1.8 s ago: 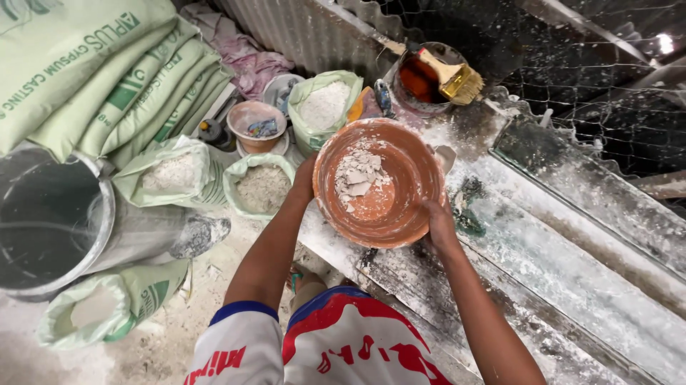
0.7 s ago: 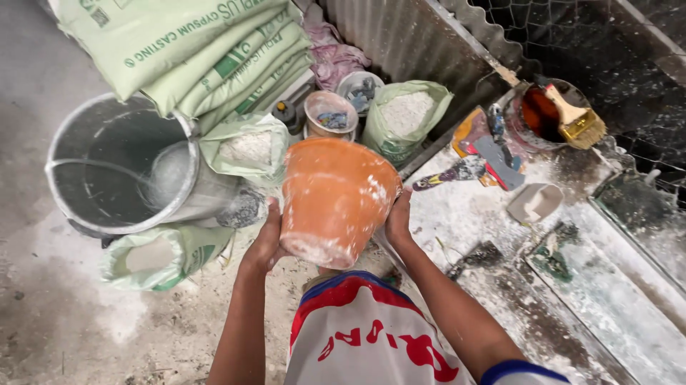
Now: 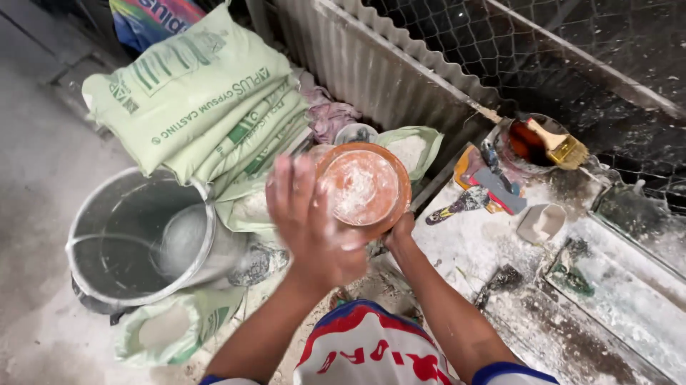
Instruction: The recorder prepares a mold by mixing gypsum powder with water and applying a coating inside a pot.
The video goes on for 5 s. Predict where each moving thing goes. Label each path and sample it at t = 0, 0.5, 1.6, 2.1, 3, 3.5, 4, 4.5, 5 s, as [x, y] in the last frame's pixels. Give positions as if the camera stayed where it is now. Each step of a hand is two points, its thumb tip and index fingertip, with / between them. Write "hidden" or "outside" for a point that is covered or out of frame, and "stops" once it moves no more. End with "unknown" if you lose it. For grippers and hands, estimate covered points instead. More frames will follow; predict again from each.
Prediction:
orange plastic pot: [361, 189] [346, 174] [457, 213] [536, 244] [487, 218] [482, 214] [469, 219] [477, 217] [476, 218]
plaster-stained metal putty knife: [460, 204] [460, 204] hidden hidden hidden hidden [462, 228] [459, 184] [460, 222]
left hand: [383, 204]/[347, 154] [377, 187]/[357, 153] [393, 206]/[396, 202] [464, 223]/[464, 201] [445, 197]/[437, 189] [460, 207]/[450, 204] [457, 233]/[457, 225] [452, 205]/[429, 203] [438, 226]/[443, 218]
right hand: [401, 202]/[386, 186] [392, 192]/[379, 179] [535, 217]/[529, 192] [598, 278]/[599, 251] [498, 175]/[485, 162] [490, 173]/[480, 160] [492, 176]/[489, 165] [494, 174]/[488, 163] [490, 178]/[483, 164]

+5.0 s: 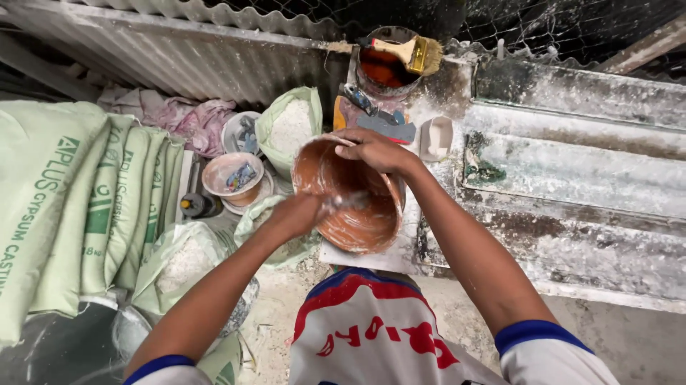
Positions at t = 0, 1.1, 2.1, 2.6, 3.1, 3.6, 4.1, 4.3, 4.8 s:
orange plastic pot: [349, 195] [373, 191] [372, 187] [367, 182] [353, 181] [353, 186] [369, 175] [384, 177] [398, 179]
plaster-stained metal putty knife: [343, 202] [374, 213] [389, 224] [334, 214] [320, 143] [319, 154] [342, 134] [354, 172] [394, 172]
left hand: [328, 215]/[330, 202] [364, 225]/[360, 228] [389, 232]/[383, 233] [322, 225]/[319, 217] [295, 174]/[298, 158] [300, 179]/[305, 169] [324, 136]/[347, 120] [349, 187]/[330, 187] [367, 188]/[388, 173]
right hand: [337, 150]/[325, 137] [373, 147]/[365, 129] [384, 146]/[375, 125] [389, 141]/[388, 118] [358, 142]/[351, 127] [350, 146]/[345, 129] [387, 123]/[382, 117] [413, 133]/[412, 121] [446, 145]/[435, 134]

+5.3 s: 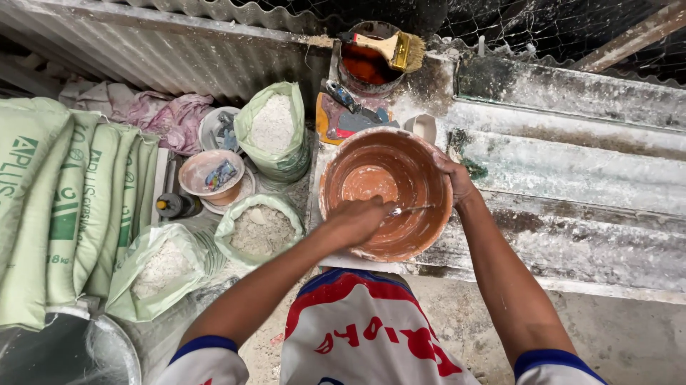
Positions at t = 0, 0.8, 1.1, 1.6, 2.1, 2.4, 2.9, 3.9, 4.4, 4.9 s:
orange plastic pot: [386, 194] [263, 133] [198, 153] [248, 129] [394, 183] [385, 193] [388, 205] [379, 210] [370, 206] [365, 191]
plaster-stained metal putty knife: [401, 210] hidden hidden [263, 247] [351, 112] [371, 115] [377, 114] stops
wide wooden paintbrush: [392, 49] [392, 49] [392, 49] [392, 49] [392, 49] [392, 49] [398, 56] [418, 22] [381, 35] [358, 140]
left hand: [370, 213]/[395, 203] [290, 191]/[279, 165] [248, 232]/[239, 218] [266, 251]/[263, 247] [327, 138]/[324, 121] [344, 133]/[343, 115] [381, 55]/[374, 59] [394, 42]/[395, 32] [353, 47]/[343, 28] [320, 148]/[312, 127]
right hand: [435, 160]/[416, 140] [302, 201]/[283, 212] [249, 238]/[241, 251] [296, 208]/[286, 209] [444, 197]/[453, 164] [434, 201]/[438, 174] [433, 198]/[428, 166] [426, 199]/[423, 169] [418, 195]/[409, 192] [414, 201]/[424, 174]

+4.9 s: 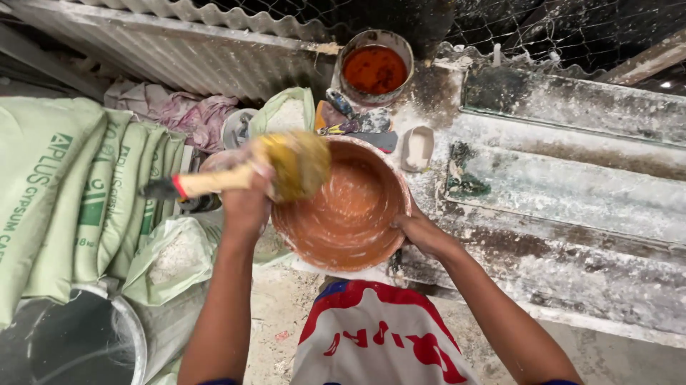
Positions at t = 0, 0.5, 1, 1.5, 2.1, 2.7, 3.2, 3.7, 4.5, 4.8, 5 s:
orange plastic pot: [342, 205] [313, 222] [314, 221] [311, 221] [327, 224] [326, 209] [320, 205] [326, 205] [323, 205] [323, 208] [334, 220]
wide wooden paintbrush: [255, 173] [300, 220] [318, 238] [314, 256] [320, 252] [306, 223] [300, 249] [314, 222] [292, 247] [316, 273] [326, 252]
left hand: [268, 168]/[265, 145] [342, 225]/[332, 216] [343, 236]/[337, 230] [330, 250]/[329, 244] [335, 245]/[331, 235] [316, 219]/[312, 211] [306, 235]/[301, 225] [326, 213]/[321, 206] [310, 239]/[310, 234] [331, 258]/[327, 242] [338, 245]/[337, 230]
right hand: [390, 219]/[406, 191] [354, 264]/[353, 218] [358, 261]/[359, 218] [360, 263]/[362, 218] [367, 264]/[384, 206] [369, 256]/[378, 210] [359, 255]/[374, 215] [368, 249]/[376, 198] [362, 252]/[378, 217] [358, 258]/[359, 237] [369, 260]/[386, 202]

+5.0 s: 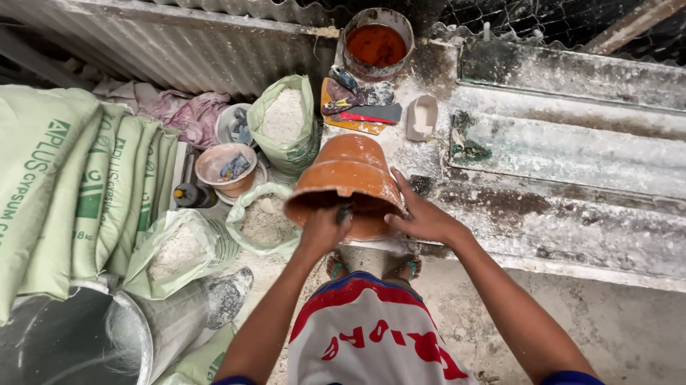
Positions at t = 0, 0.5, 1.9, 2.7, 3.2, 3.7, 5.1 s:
orange plastic pot: [346, 186] [340, 179] [335, 181] [332, 176] [329, 182] [334, 172] [343, 189]
wide wooden paintbrush: [344, 212] [331, 188] [333, 195] [340, 217] [341, 215] [342, 212] [351, 188]
left hand: [349, 215]/[347, 200] [343, 193]/[337, 180] [351, 201]/[351, 193] [341, 220]/[340, 201] [349, 196]/[344, 183] [355, 211]/[348, 198] [368, 195]/[363, 188]
right hand: [383, 222]/[395, 166] [384, 226]/[397, 181] [375, 228]/[389, 180] [368, 223]/[377, 183] [364, 227]/[385, 183] [375, 217]/[391, 178] [357, 141]/[346, 131]

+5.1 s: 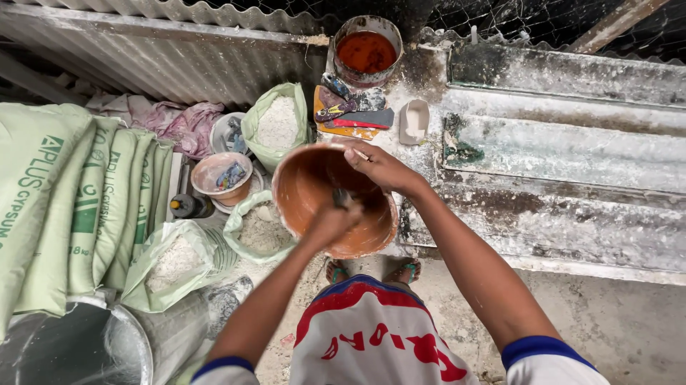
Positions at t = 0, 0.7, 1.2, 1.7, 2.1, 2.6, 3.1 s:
orange plastic pot: [334, 200] [334, 207] [331, 207] [332, 201] [335, 198] [338, 211] [384, 207]
wide wooden paintbrush: [342, 199] [340, 200] [337, 205] [334, 210] [303, 168] [336, 194] [297, 95]
left hand: [359, 205]/[354, 198] [335, 193]/[336, 193] [340, 195]/[333, 200] [336, 222]/[334, 206] [299, 169]/[303, 158] [354, 194]/[355, 193] [310, 100]/[314, 94]
right hand: [347, 153]/[335, 143] [338, 164]/[326, 153] [331, 158]/[322, 148] [342, 139]/[333, 138] [348, 141]/[341, 136] [367, 173]/[357, 155] [424, 233]/[432, 218]

